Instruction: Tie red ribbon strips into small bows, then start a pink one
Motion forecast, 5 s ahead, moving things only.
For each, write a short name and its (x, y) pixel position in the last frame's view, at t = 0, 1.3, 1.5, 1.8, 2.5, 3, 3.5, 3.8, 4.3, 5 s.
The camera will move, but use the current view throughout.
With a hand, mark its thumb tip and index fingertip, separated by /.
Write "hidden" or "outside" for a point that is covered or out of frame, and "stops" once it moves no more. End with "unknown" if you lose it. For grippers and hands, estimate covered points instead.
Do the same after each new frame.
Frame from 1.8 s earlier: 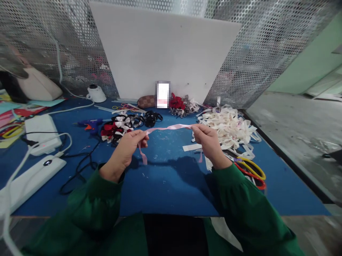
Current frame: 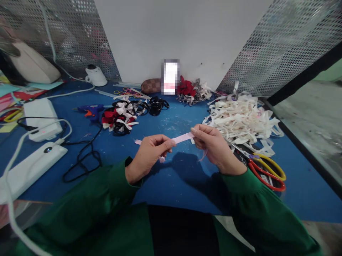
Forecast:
pink ribbon strip: (182, 138) (176, 144) (176, 144) (177, 145) (176, 144) (177, 144) (177, 145) (176, 143) (175, 145) (177, 147)
left hand: (177, 141)/(174, 148) (179, 145)/(181, 151) (179, 146)/(180, 151) (179, 147)/(181, 149) (178, 147)/(180, 150) (177, 146)/(181, 145) (178, 147)/(181, 146) (177, 145)/(180, 145) (177, 142)/(173, 155) (176, 142)/(174, 153)
right hand: (191, 128)/(197, 138) (182, 146)/(179, 146) (182, 145)/(179, 148) (184, 144)/(180, 148) (182, 145)/(181, 149) (184, 143)/(181, 148) (185, 143)/(181, 147) (181, 144)/(179, 144) (178, 149)/(175, 150) (175, 149)/(176, 148)

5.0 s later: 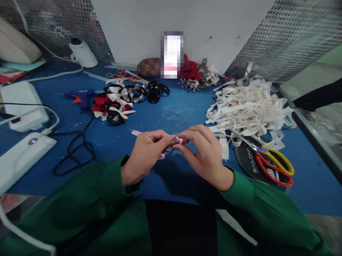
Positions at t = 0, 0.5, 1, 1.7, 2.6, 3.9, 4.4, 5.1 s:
pink ribbon strip: (178, 140) (174, 140) (173, 142) (173, 140) (172, 136) (182, 139) (188, 132) (182, 136)
left hand: (177, 134)/(174, 147) (177, 137)/(173, 149) (177, 140)/(171, 151) (177, 134)/(172, 146) (172, 128)/(170, 139) (182, 138)/(180, 146) (179, 135)/(181, 142) (182, 141)/(183, 145)
right hand: (176, 143)/(177, 141) (177, 142)/(176, 146) (177, 146)/(175, 149) (176, 145)/(175, 145) (182, 136)/(183, 137) (185, 130)/(191, 143) (210, 111)/(216, 128) (181, 134)/(179, 137)

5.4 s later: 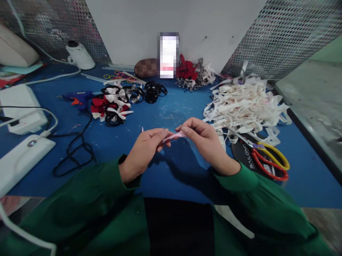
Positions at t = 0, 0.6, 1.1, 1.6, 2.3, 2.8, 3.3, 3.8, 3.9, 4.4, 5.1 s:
pink ribbon strip: (175, 136) (177, 140) (179, 137) (173, 131) (172, 134) (173, 136) (177, 130) (191, 89) (191, 89) (194, 97) (196, 101)
left hand: (171, 130)/(175, 142) (180, 138)/(176, 143) (176, 135)/(177, 139) (176, 132)/(173, 136) (178, 132)/(173, 142) (178, 131)/(175, 145) (182, 128)/(178, 135) (203, 74)/(193, 83) (201, 78)/(193, 86) (206, 83)/(195, 100) (205, 84)/(199, 100)
right hand: (182, 128)/(183, 134) (178, 132)/(181, 141) (181, 127)/(180, 130) (180, 129)/(180, 134) (173, 136)/(175, 143) (174, 135)/(177, 141) (179, 127)/(181, 135) (198, 73)/(198, 90) (198, 77)/(198, 93) (196, 86)/(200, 101) (198, 88)/(203, 102)

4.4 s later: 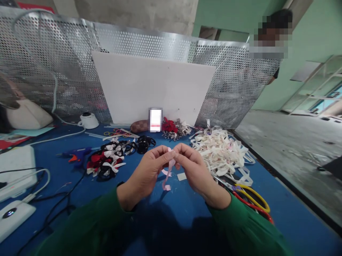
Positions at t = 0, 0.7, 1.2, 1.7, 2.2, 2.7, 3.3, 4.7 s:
right hand: (171, 152)/(176, 160) (173, 152)/(177, 160) (175, 150)/(178, 157) (174, 152)/(178, 159) (175, 151)/(179, 157) (173, 152)/(177, 159) (170, 156)/(166, 150) (179, 150)/(173, 150)

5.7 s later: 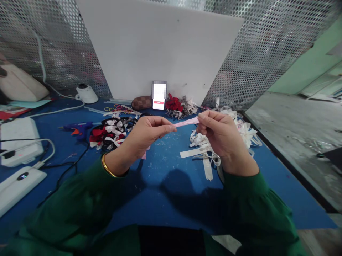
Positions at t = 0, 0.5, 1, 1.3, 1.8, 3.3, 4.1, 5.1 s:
pink ribbon strip: (182, 124) (182, 125) (181, 127) (178, 133) (183, 133) (178, 128) (181, 131) (180, 131)
left hand: (177, 127)/(176, 132) (174, 127)/(176, 126) (180, 130)/(183, 130) (182, 127)/(181, 137) (185, 132)/(181, 135) (182, 130)/(177, 134) (182, 130)/(179, 134) (182, 128)/(183, 133)
right hand: (198, 114)/(202, 125) (235, 98)/(213, 110) (185, 126)/(185, 131) (185, 128)/(184, 132) (188, 126)/(187, 129) (185, 127)/(181, 130) (188, 125)/(184, 130) (185, 122)/(180, 123)

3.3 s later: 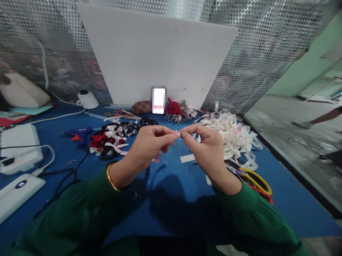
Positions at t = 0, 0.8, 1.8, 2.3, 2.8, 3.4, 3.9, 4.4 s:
pink ribbon strip: (177, 134) (181, 136) (179, 136) (179, 134) (179, 135) (179, 132) (176, 136) (184, 138)
left hand: (182, 135)/(177, 139) (182, 135)/(179, 140) (182, 133)/(183, 139) (181, 131)/(178, 135) (182, 133)/(179, 136) (180, 134)/(176, 134) (176, 137)/(164, 140) (184, 136)/(180, 143)
right hand: (185, 133)/(181, 136) (188, 130)/(184, 136) (184, 127)/(180, 128) (184, 129)/(188, 139) (181, 130)/(187, 140) (185, 130)/(187, 137) (187, 137)/(181, 137) (191, 136)/(185, 132)

